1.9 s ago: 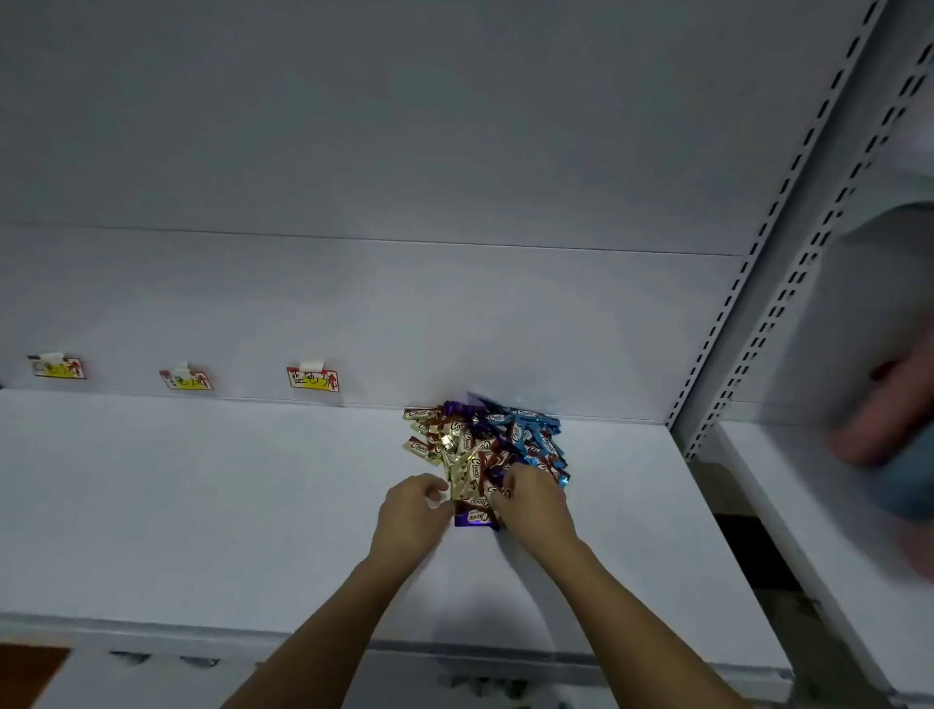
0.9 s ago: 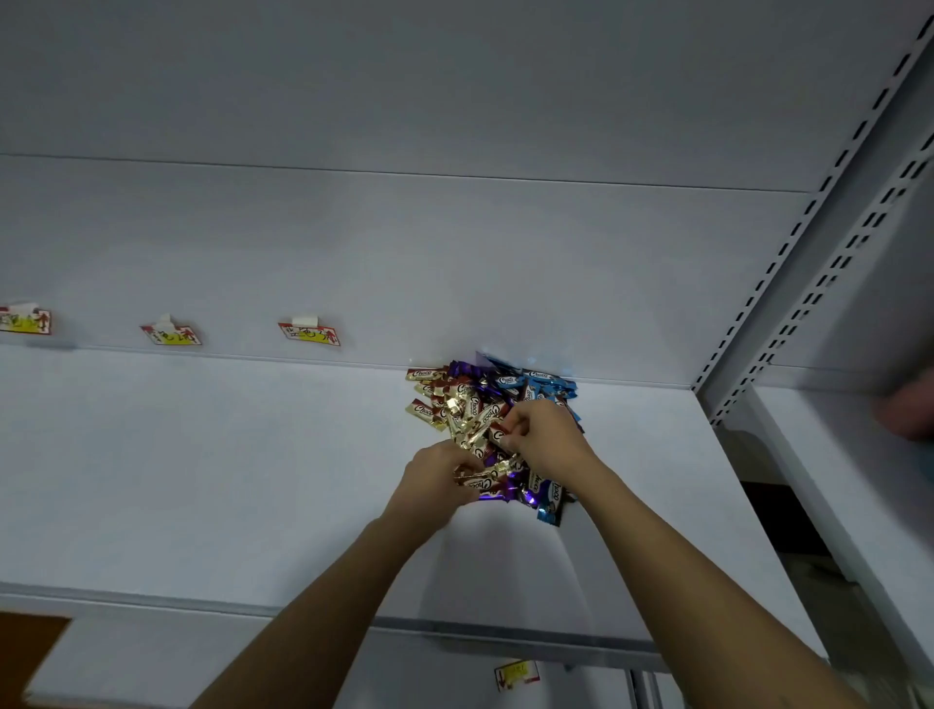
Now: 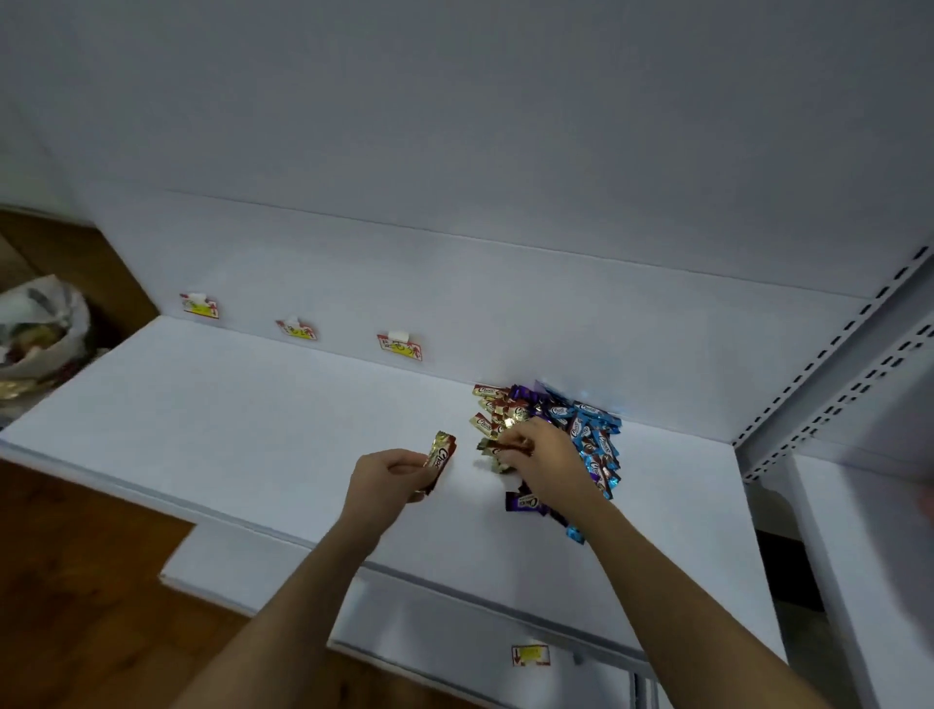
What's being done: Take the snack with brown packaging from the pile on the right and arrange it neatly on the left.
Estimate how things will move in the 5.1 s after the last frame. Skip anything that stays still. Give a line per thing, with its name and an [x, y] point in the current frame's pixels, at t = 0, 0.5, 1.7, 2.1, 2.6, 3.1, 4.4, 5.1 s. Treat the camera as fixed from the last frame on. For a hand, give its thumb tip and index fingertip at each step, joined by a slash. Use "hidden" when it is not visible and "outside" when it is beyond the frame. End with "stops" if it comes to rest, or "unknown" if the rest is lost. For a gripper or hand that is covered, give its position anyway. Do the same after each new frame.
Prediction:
brown and gold snack bars: [439, 456] [100, 466] outside outside [151, 331] [150, 326] hidden hidden
brown and gold snack bars: [499, 446] [251, 423] outside [88, 278] [184, 344] [191, 347] stops
left hand: [433, 472]/[432, 466] [137, 486]/[131, 476] outside [11, 283]/[9, 281] [147, 344]/[145, 333] [147, 327]/[151, 324] outside/[66, 223] [277, 383]/[351, 376]
right hand: [499, 449]/[497, 444] [247, 427]/[242, 409] outside [76, 282]/[86, 277] [182, 347]/[183, 342] [180, 332]/[187, 334] outside [290, 443]/[377, 455]

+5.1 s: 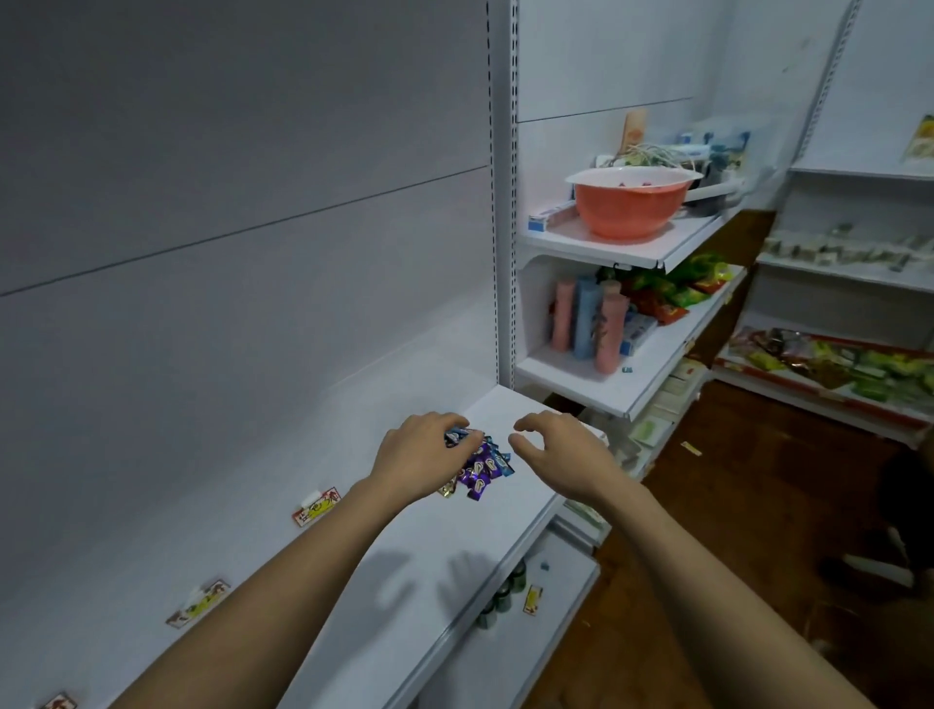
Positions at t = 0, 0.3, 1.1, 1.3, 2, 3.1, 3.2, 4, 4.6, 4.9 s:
brown and gold snack bars: hidden hidden hidden hidden hidden [420, 471] [420, 445] [400, 472] [195, 585] outside
brown and gold snack bars: hidden hidden hidden hidden hidden [444, 438] [440, 420] [398, 443] [217, 520] [51, 549]
left hand: [479, 429]/[469, 425] [516, 396]/[504, 394] [429, 437]/[423, 439] [444, 465]/[438, 464] [442, 483]/[438, 485] [425, 473]/[418, 473] [427, 451]/[418, 449] [412, 476]/[392, 481] [221, 579]/[182, 601] [9, 644]/outside
right hand: [511, 430]/[514, 425] [535, 397]/[535, 391] [478, 417]/[475, 421] [481, 431]/[476, 435] [462, 468]/[454, 469] [451, 447]/[457, 441] [448, 425]/[450, 429] [413, 439]/[402, 449] [232, 516]/[223, 534] [64, 543]/[54, 564]

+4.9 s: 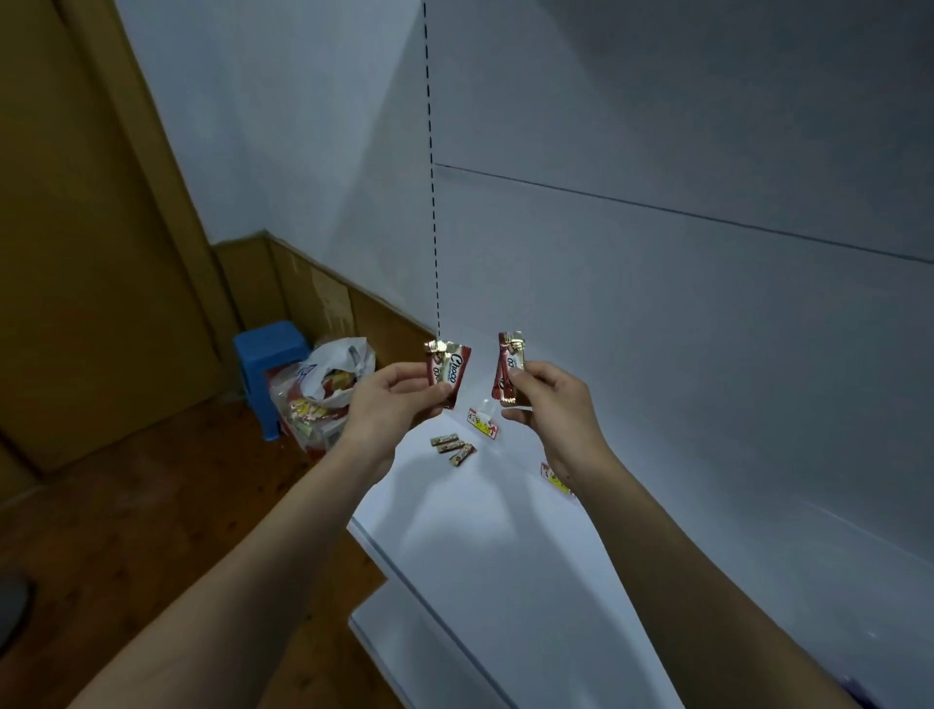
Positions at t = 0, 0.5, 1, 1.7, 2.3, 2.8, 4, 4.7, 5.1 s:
brown and gold snack bars: [447, 371] [393, 349] [409, 405] [448, 444] hidden hidden hidden [445, 440] [445, 440]
brown and gold snack bars: [509, 368] [440, 358] [436, 428] [459, 451] stops
left hand: [450, 385]/[437, 369] [391, 362]/[384, 349] [396, 412]/[397, 406] [441, 442]/[445, 432] [423, 370]/[435, 372] [357, 358]/[395, 357] [570, 490]/[586, 491] [598, 636]/[599, 620] [611, 695]/[623, 654]
right hand: [513, 372]/[502, 376] [439, 364]/[437, 356] [429, 433]/[430, 430] [459, 447]/[467, 450] [426, 376]/[439, 380] [365, 362]/[395, 370] [567, 527]/[603, 540] [627, 677]/[641, 672] [627, 702]/[663, 679]

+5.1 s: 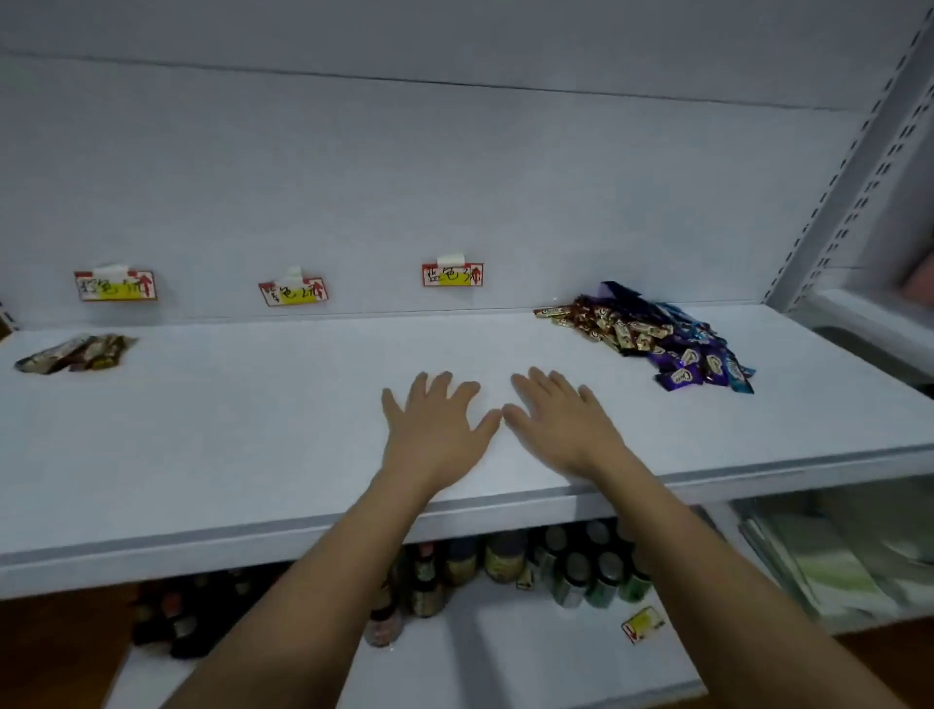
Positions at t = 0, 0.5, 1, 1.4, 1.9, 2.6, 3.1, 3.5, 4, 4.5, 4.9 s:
brown and gold snack bars: hidden hidden hidden hidden hidden hidden hidden hidden [623, 327] [618, 326] [603, 320]
left hand: [495, 409]/[476, 381] [500, 413]/[477, 378] [501, 413]/[476, 379] [492, 412]/[468, 385] [573, 346]/[552, 325] [616, 325]/[613, 308] [622, 321]/[614, 309] [644, 340]/[635, 330] [606, 339]/[605, 330] [607, 346]/[608, 338] [590, 329]/[587, 317]
right hand: [509, 407]/[517, 372] [511, 407]/[514, 379] [513, 408]/[517, 375] [516, 407]/[521, 376] [624, 341]/[608, 327] [650, 316]/[635, 314] [675, 290]/[669, 294] [659, 333]/[657, 326] [650, 300]/[646, 297] [621, 321]/[614, 316] [619, 322]/[611, 313]

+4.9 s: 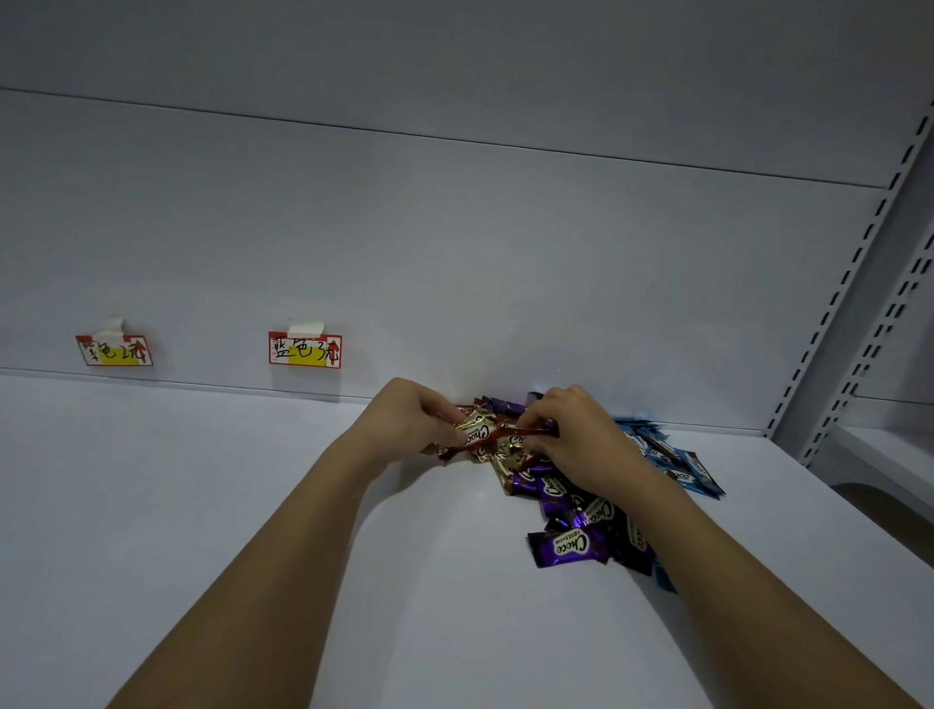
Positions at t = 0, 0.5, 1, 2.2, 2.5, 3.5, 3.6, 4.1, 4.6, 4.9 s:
brown and gold snack bars: [474, 431] [469, 412] [269, 438] outside outside outside outside outside hidden hidden
brown and gold snack bars: [504, 436] [518, 404] [356, 444] outside outside outside stops
left hand: [463, 440]/[463, 424] [466, 432]/[462, 416] [250, 479]/[241, 444] outside outside outside [24, 388]/[38, 381] [395, 409]/[397, 396] [502, 436]/[504, 425] [478, 430]/[479, 422]
right hand: [518, 437]/[511, 422] [523, 422]/[521, 402] [367, 466]/[366, 445] outside outside outside/[5, 389] [54, 391]/[74, 399] [442, 407]/[433, 411] [528, 424]/[508, 412] [545, 410]/[527, 407]

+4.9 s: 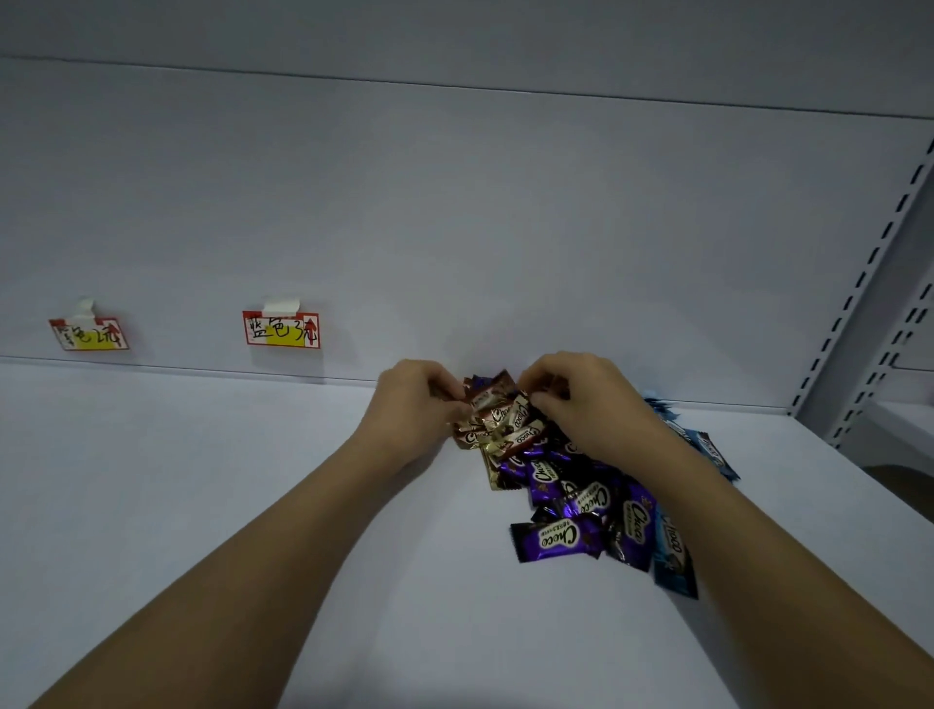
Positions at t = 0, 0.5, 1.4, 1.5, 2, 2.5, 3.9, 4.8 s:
brown and gold snack bars: [485, 396] [458, 392] [460, 435] [452, 422] [444, 394] [411, 380] outside outside
brown and gold snack bars: hidden hidden [502, 414] [503, 403] [510, 385] [471, 391] outside outside
left hand: [464, 412]/[464, 403] [450, 392]/[452, 400] [454, 441]/[462, 436] [443, 427]/[449, 431] [430, 404]/[439, 391] [410, 401]/[404, 385] outside outside
right hand: [536, 388]/[517, 386] [516, 413]/[505, 407] [518, 407]/[508, 401] [518, 394]/[509, 389] [506, 396]/[512, 390] [477, 405]/[473, 394] outside outside

